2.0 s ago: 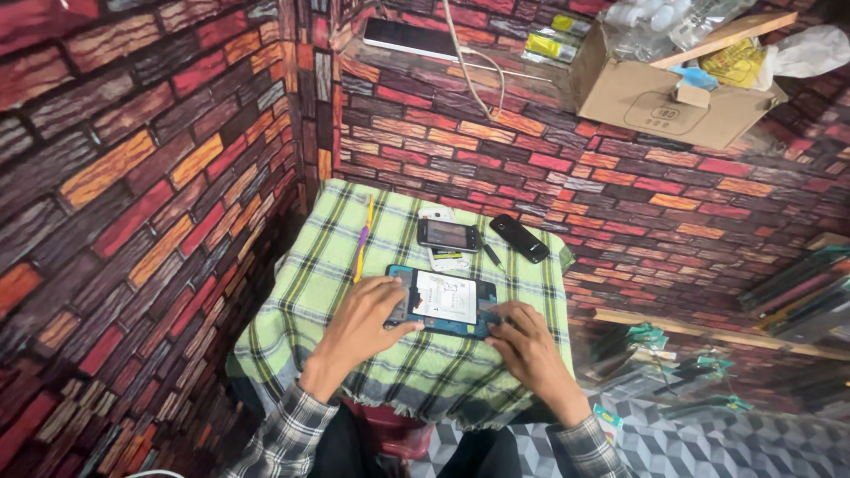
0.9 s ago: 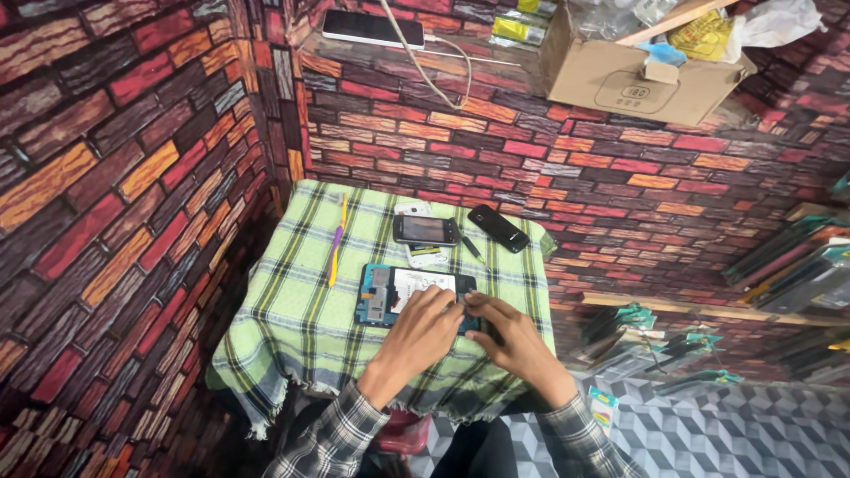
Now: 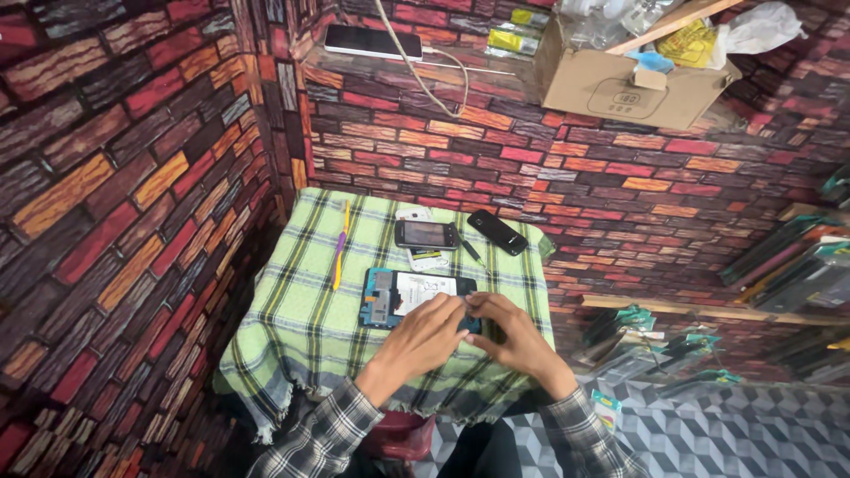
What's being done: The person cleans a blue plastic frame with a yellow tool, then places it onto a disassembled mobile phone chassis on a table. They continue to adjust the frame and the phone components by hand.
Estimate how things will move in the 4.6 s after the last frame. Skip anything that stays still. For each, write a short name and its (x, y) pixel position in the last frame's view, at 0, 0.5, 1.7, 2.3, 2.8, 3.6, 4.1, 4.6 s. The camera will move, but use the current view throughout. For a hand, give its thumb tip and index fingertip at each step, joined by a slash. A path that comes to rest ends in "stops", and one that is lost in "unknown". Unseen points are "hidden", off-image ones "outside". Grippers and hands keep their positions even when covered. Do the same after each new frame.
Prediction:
left hand: (464, 335)/(459, 312) (464, 335)/(460, 312) (461, 337)/(457, 322) (419, 323)/(414, 299) (407, 326)/(389, 281) stops

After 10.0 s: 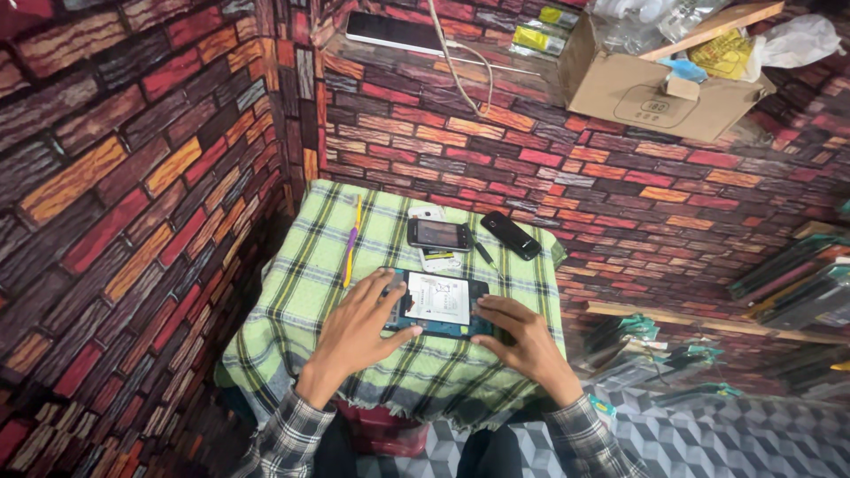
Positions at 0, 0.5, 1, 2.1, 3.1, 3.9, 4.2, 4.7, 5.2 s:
right hand: (474, 342)/(477, 311) (474, 342)/(478, 312) (475, 343)/(478, 313) (471, 346)/(477, 322) (488, 310)/(490, 296) (496, 308)/(498, 299) (493, 321)/(483, 314) (497, 338)/(477, 323) (479, 347)/(482, 329)

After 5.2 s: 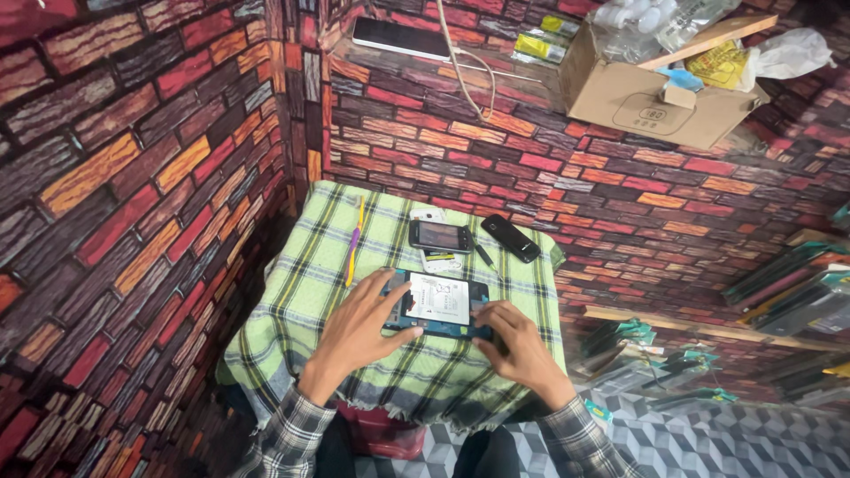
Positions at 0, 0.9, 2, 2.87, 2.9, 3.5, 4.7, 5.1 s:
right hand: (477, 344)/(480, 326) (513, 427)/(499, 386) outside/(520, 469) (483, 339)/(495, 326) (483, 341)/(494, 326) (493, 326)/(485, 314) (481, 335)/(489, 302) (483, 322)/(503, 285)

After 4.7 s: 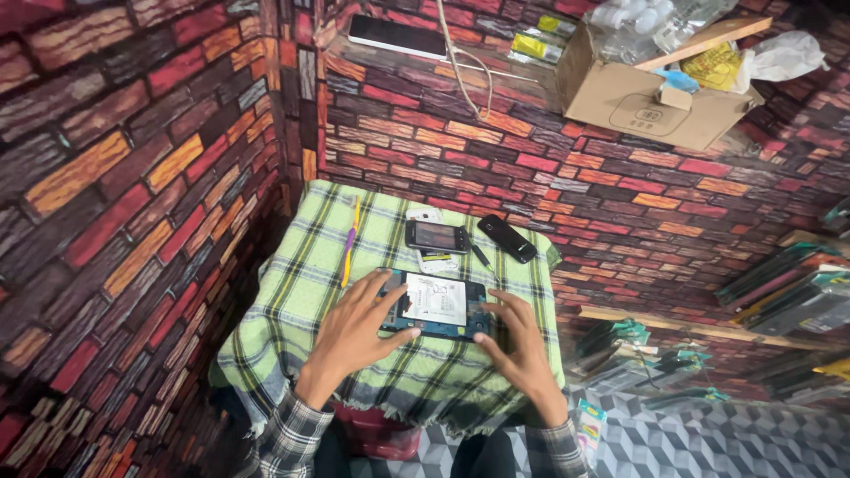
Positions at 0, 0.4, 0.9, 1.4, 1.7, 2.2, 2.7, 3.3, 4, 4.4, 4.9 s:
left hand: (416, 332)/(402, 285) (416, 333)/(401, 286) (415, 332)/(401, 285) (416, 334)/(401, 287) (416, 333)/(402, 286) (413, 331)/(402, 288) (414, 330)/(401, 291) (412, 331)/(401, 291) (392, 314)/(381, 276) (396, 330)/(385, 277) (400, 333)/(403, 298)
right hand: (478, 336)/(487, 304) (481, 323)/(501, 286) (468, 344)/(474, 315) (463, 345)/(474, 317) (457, 342)/(472, 317) (464, 344)/(471, 317) (478, 351)/(474, 313) (482, 344)/(480, 329) (473, 336)/(475, 319) stops

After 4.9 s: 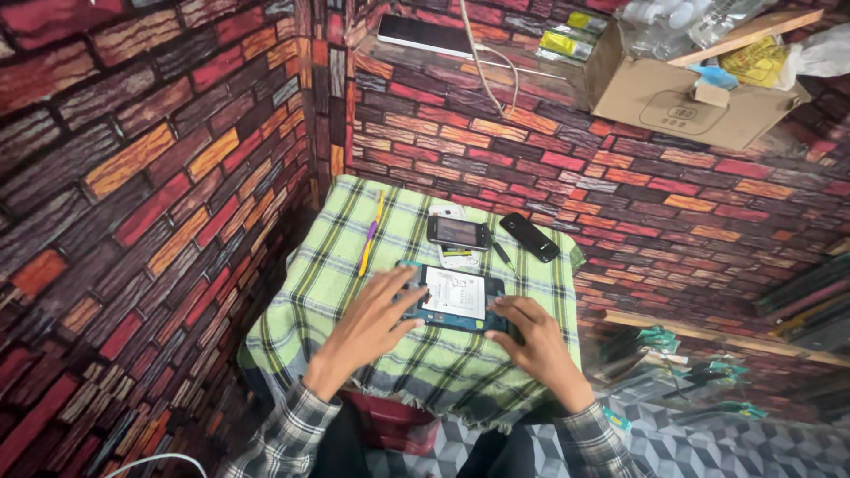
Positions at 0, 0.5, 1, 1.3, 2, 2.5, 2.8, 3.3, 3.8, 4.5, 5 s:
left hand: (419, 324)/(422, 291) (419, 326)/(427, 302) (409, 327)/(431, 310) (420, 325)/(430, 307) (410, 329)/(426, 315) (411, 334)/(420, 311) (412, 334)/(426, 317) (428, 322)/(429, 312) (429, 324)/(435, 308) (427, 328)/(431, 316) (430, 332)/(432, 318)
right hand: (487, 334)/(494, 309) (488, 335)/(493, 310) (487, 334)/(493, 309) (487, 334)/(494, 309) (487, 333)/(492, 308) (486, 334)/(493, 311) (487, 334)/(493, 310) (488, 334)/(494, 312) (489, 334)/(495, 310) (459, 311)/(431, 298) (456, 312)/(430, 291)

